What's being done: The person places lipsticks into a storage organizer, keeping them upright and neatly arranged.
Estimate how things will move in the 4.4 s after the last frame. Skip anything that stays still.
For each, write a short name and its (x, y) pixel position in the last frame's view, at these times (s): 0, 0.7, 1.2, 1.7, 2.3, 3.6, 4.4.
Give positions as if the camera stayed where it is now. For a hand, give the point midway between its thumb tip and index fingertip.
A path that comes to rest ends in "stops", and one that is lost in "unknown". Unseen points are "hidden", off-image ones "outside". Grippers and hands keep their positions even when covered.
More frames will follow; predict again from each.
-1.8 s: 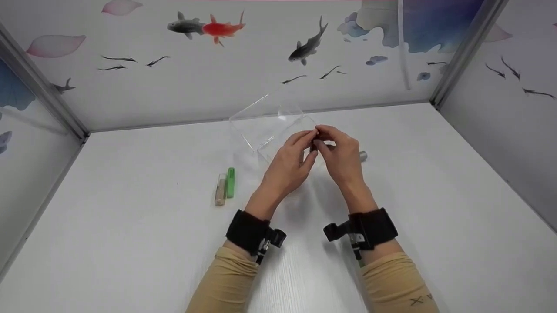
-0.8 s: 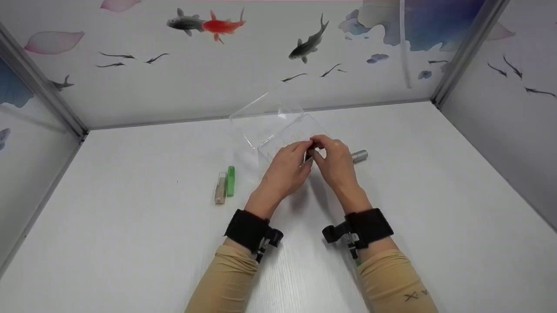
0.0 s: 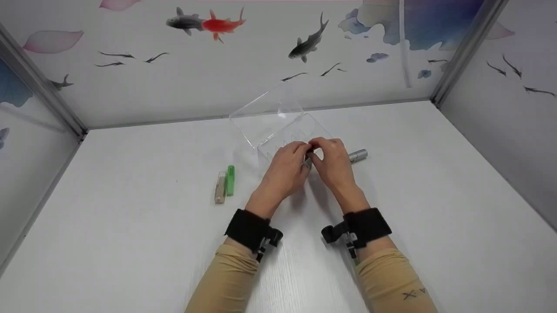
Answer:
left hand: (311, 155) (311, 157) (311, 158) (311, 158) (303, 157) (226, 173) (226, 179)
right hand: (313, 149) (313, 150) (313, 150) (315, 149) (310, 146) (235, 197) (227, 202)

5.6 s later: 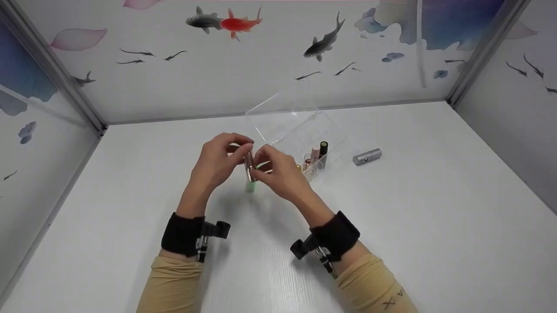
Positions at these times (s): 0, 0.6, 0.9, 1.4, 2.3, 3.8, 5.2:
beige lipstick with clear cap: (249, 165) (283, 148) (292, 147) (307, 153) (328, 134) (335, 138) (333, 144)
left hand: (257, 147) (281, 142) (291, 143) (304, 148) (333, 127) (333, 141) (333, 150)
right hand: (257, 169) (289, 152) (296, 153) (308, 156) (333, 126) (338, 132) (335, 141)

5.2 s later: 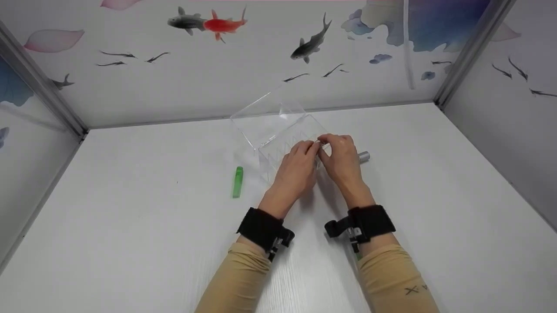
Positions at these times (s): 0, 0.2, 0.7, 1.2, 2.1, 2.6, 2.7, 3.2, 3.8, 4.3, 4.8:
green lipstick: (238, 182) (238, 182) (238, 182) (238, 182) (238, 182) (238, 182) (238, 182) (238, 182) (238, 185) (245, 190) (255, 162)
left hand: (320, 154) (320, 155) (321, 154) (321, 154) (310, 149) (265, 155) (255, 157) (237, 181) (238, 191) (242, 189) (257, 157)
right hand: (322, 144) (322, 144) (322, 145) (322, 144) (316, 137) (280, 152) (272, 158) (251, 184) (246, 189) (251, 190) (259, 168)

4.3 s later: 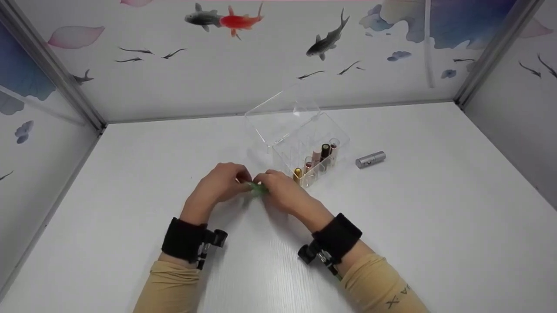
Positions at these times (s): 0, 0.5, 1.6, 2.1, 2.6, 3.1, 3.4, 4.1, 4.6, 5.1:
green lipstick: (258, 188) (270, 160) (298, 153) (318, 145) (338, 140) (344, 135) (345, 136) (345, 139) hidden hidden
left hand: (255, 186) (271, 155) (298, 149) (320, 137) (345, 134) (347, 136) (344, 140) (347, 144) (344, 147) (343, 149)
right hand: (264, 188) (273, 166) (300, 158) (318, 140) (343, 131) (348, 127) (350, 127) (350, 128) (348, 134) (346, 138)

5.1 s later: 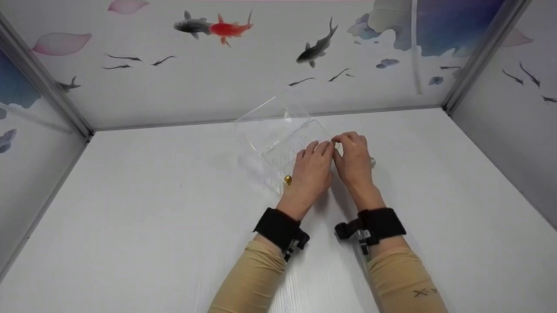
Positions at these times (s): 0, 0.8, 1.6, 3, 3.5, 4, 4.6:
silver lipstick: (372, 163) hidden (361, 168) (339, 153) (309, 147) (294, 148) (285, 167)
left hand: (333, 156) (334, 157) (350, 175) (336, 153) (311, 147) (302, 145) (294, 154)
right hand: (336, 145) (342, 148) (366, 166) (341, 153) (321, 137) (304, 140) (295, 154)

